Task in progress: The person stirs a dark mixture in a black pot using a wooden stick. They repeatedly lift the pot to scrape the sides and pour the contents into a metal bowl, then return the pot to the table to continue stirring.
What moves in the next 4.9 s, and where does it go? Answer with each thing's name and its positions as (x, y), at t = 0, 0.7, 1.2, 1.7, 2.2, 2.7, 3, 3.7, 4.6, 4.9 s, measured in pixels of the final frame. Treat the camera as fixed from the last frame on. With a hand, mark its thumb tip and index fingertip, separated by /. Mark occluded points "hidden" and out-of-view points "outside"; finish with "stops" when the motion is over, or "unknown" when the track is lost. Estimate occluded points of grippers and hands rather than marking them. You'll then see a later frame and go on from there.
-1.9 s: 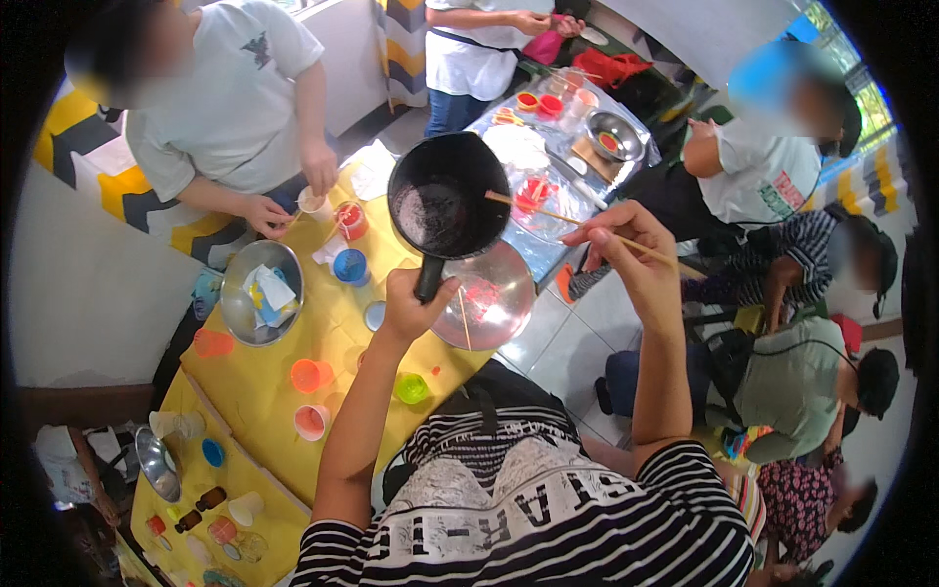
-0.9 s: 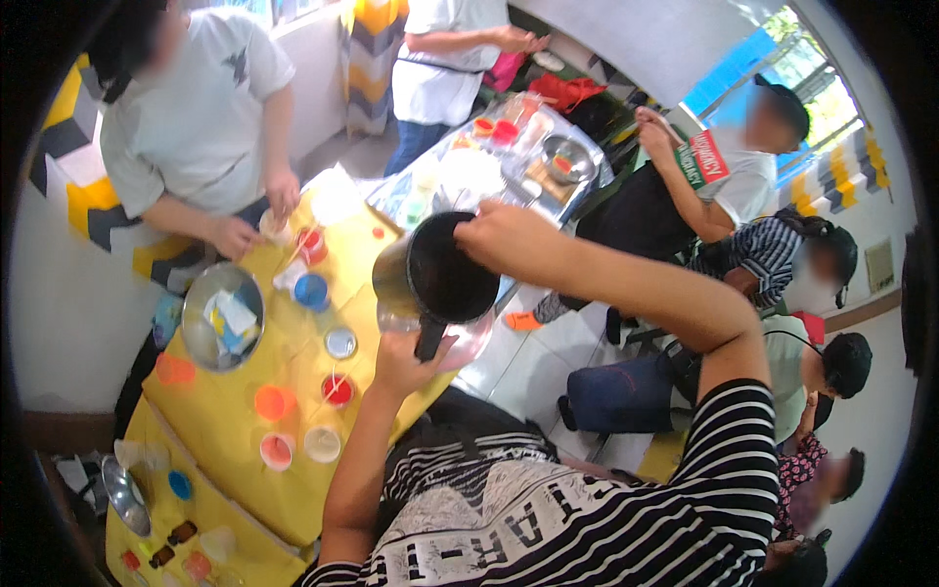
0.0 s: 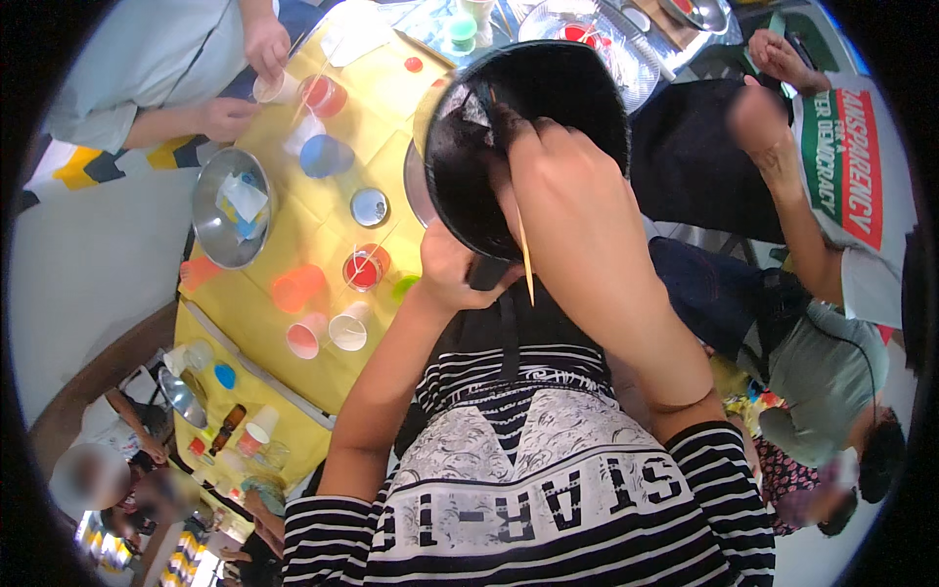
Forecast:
black pot with handle: (525, 150) (539, 162) (524, 176) (527, 179) (531, 194) (518, 177) (502, 189) (363, 202) (356, 208) (369, 191)
thin wooden stick: (514, 205) (515, 218) (506, 224) (512, 239) (541, 232) (518, 224) (478, 258) hidden (517, 167) (492, 253)
thin wooden stick: (470, 211) (470, 211) (470, 211) (470, 211) (470, 211) (470, 211) (470, 211) (470, 211) (507, 164) (482, 275)
left hand: (531, 259)/(521, 236) (544, 275)/(542, 240) (553, 293)/(560, 253) (549, 319)/(554, 266) (521, 307)/(532, 275) (513, 297)/(511, 280) (506, 296)/(511, 267) (397, 294)/(396, 307) (393, 305)/(398, 304) (406, 294)/(402, 290)
right hand: (516, 161)/(524, 142) (524, 203)/(526, 194) (513, 232)/(522, 224) (525, 229)/(530, 221) (532, 221)/(540, 212) (526, 210)/(532, 197) (474, 243)/(483, 223) (478, 192)/(470, 186) (521, 176)/(505, 164) (469, 245)/(449, 223)

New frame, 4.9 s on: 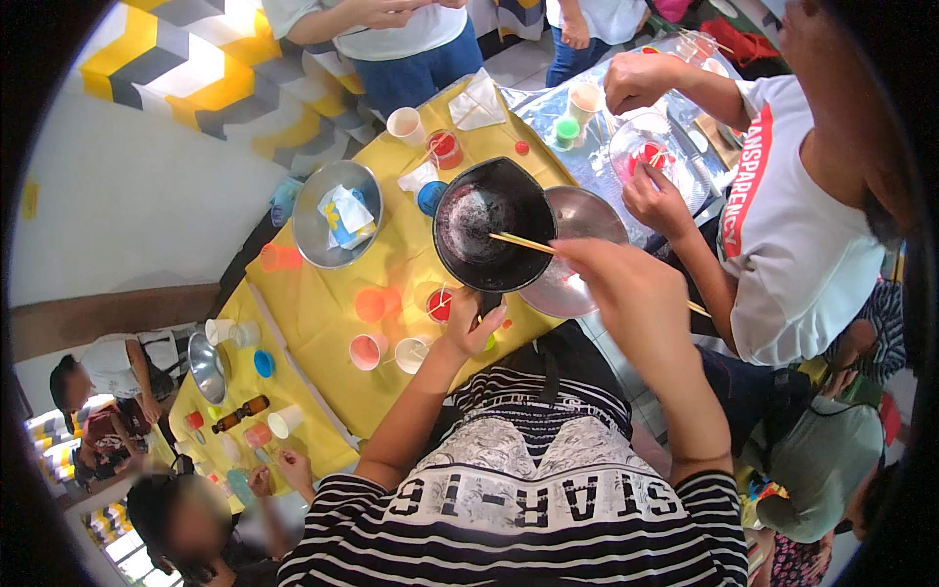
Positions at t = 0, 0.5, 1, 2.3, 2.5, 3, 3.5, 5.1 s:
black pot with handle: (493, 226) (529, 242) (542, 275) (559, 352) (563, 356) (570, 362) (571, 359) (562, 341)
thin wooden stick: (599, 270) hidden hidden hidden (598, 344) (607, 341) (615, 338) hidden
left hand: (502, 312)/(495, 312) (562, 321)/(542, 314) (558, 354)/(538, 350) (551, 420)/(533, 413) (549, 415)/(529, 411) (555, 424)/(531, 415) (565, 420)/(542, 412) (561, 409)/(536, 404)
right hand: (586, 261)/(574, 246) (547, 241)/(551, 245) (548, 298)/(552, 290) (565, 350)/(568, 345) (565, 349)/(568, 344) (546, 376)/(546, 369) (558, 350)/(553, 344) (574, 334)/(575, 330)

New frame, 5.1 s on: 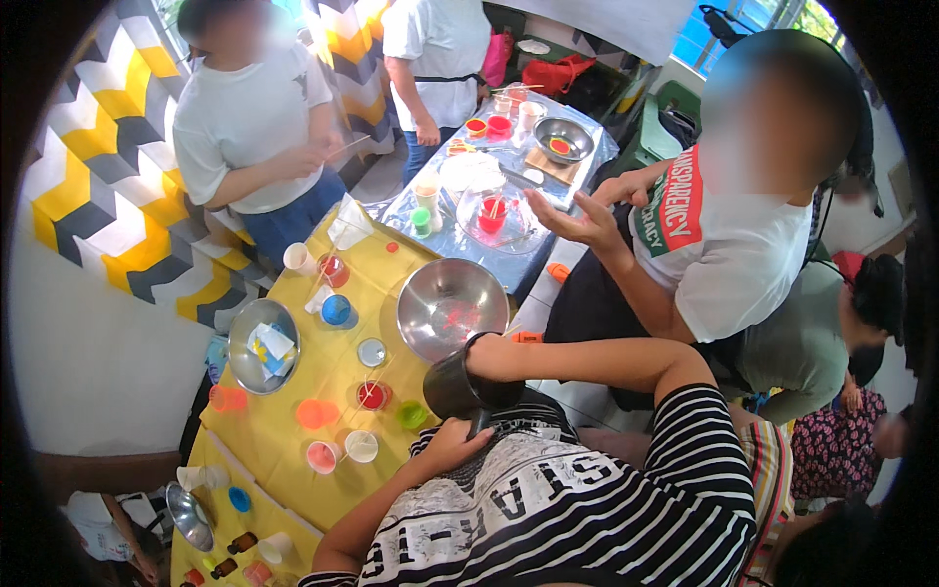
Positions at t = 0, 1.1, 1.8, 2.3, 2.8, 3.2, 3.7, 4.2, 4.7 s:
black pot with handle: (468, 380) (477, 384) (467, 373) (472, 375) (465, 380) (466, 376) (460, 360) (440, 343) (410, 340)
thin wooden stick: hidden (517, 354) hidden hidden (523, 343) hidden hidden hidden (480, 352)
left hand: (492, 433)/(473, 441) (497, 430)/(477, 433) (500, 421)/(481, 433) (509, 416)/(490, 423) (500, 419)/(477, 432) (495, 415)/(480, 429) (482, 404)/(467, 416) (476, 407)/(460, 407) (438, 420)/(434, 382)
right hand: (480, 374)/(481, 371) (484, 389)/(473, 384) (493, 373)/(482, 372) (492, 386)/(466, 384) (498, 367)/(491, 358) (493, 379)/(488, 375) (474, 344)/(476, 341) (475, 362)/(477, 361) (456, 369)/(446, 358)

